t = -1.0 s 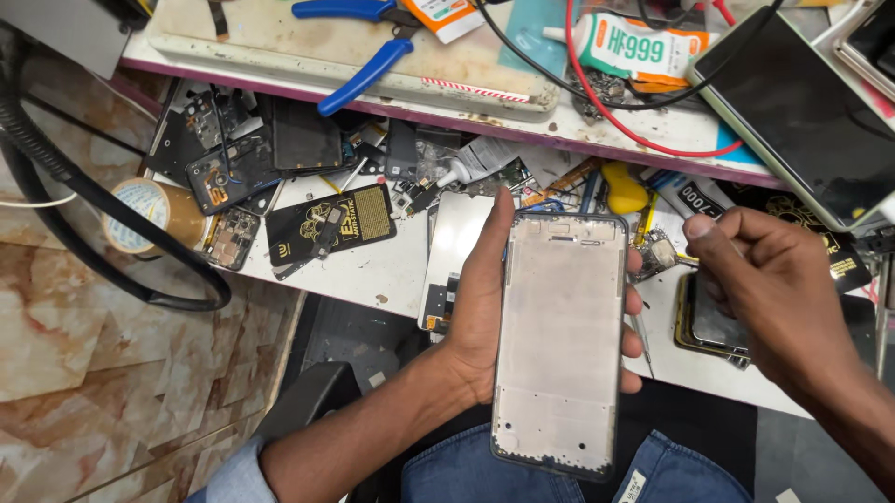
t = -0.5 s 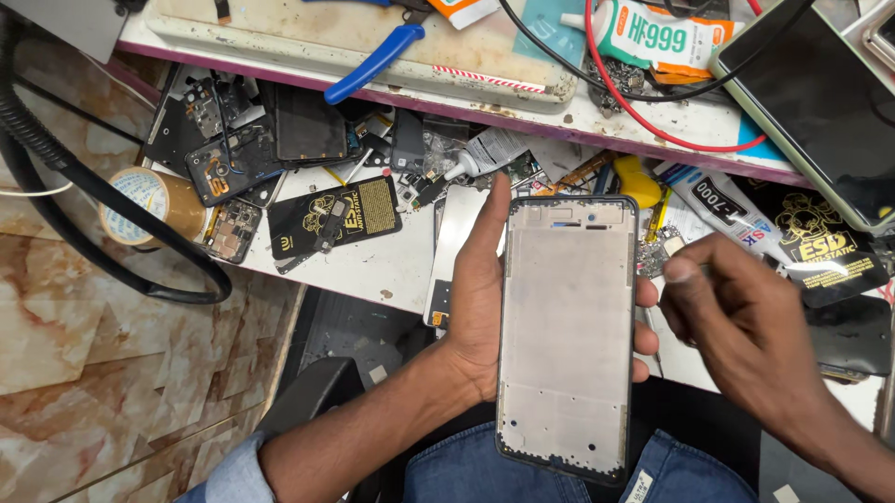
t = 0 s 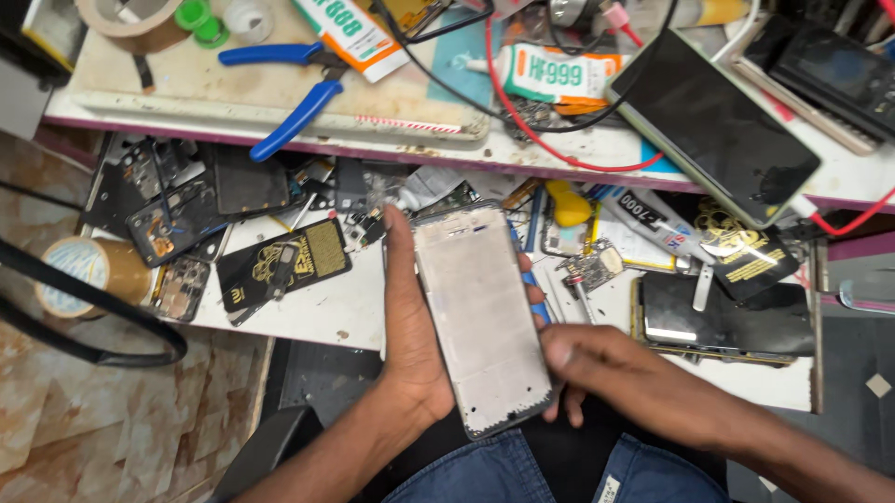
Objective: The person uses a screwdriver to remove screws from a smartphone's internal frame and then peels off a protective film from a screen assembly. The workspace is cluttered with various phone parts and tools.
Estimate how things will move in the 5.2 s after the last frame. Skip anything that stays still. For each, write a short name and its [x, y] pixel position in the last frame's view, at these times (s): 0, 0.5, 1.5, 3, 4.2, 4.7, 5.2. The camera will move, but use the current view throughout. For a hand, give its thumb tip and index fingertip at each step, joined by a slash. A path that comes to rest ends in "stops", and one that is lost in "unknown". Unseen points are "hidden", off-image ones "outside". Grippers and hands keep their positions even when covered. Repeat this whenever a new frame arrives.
smartphone frame with silver inner plate: [480, 320] [504, 318] [571, 378] [567, 372] [572, 384] [572, 389] [567, 358]
small flat metal scraper blade: hidden hidden hidden [564, 319] [585, 312] [588, 326] [587, 336]
left hand: [373, 219]/[503, 246] [424, 224]/[536, 245] [523, 292]/[614, 327] [515, 288]/[603, 316] [514, 299]/[602, 343] [528, 315]/[600, 340] [572, 345]/[573, 317]
right hand: [547, 345]/[537, 390] [607, 301]/[591, 273] [568, 402]/[562, 380] [576, 336]/[571, 316] [602, 310]/[590, 309] [603, 323]/[587, 321] [598, 334]/[579, 335]

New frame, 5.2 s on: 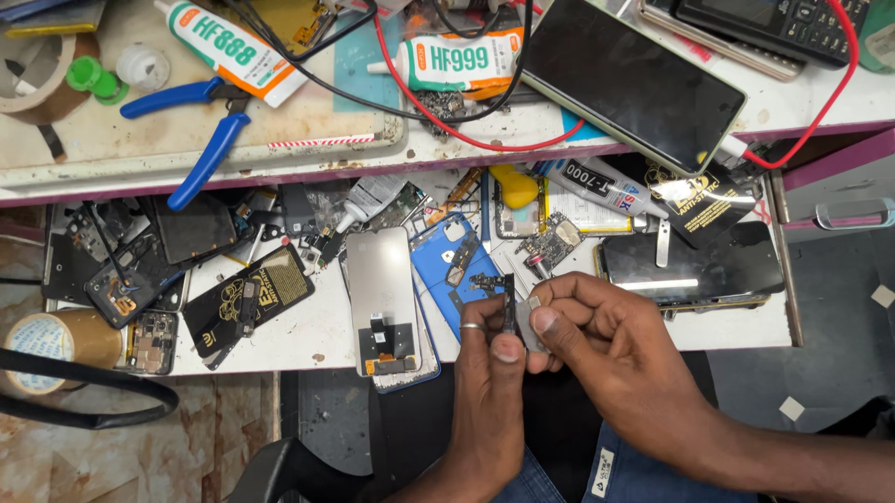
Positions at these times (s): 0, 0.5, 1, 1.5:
smartphone frame with silver inner plate: [512, 349] [505, 342] [534, 398] [535, 402]
small flat metal scraper blade: [529, 324] [525, 332] [510, 330] [512, 334]
left hand: [503, 340]/[521, 304] [501, 323]/[514, 311] [461, 319]/[510, 354] [471, 321]/[521, 355]
right hand: [536, 321]/[523, 323] [532, 327]/[520, 323] [518, 331]/[511, 329] [522, 333]/[516, 333]

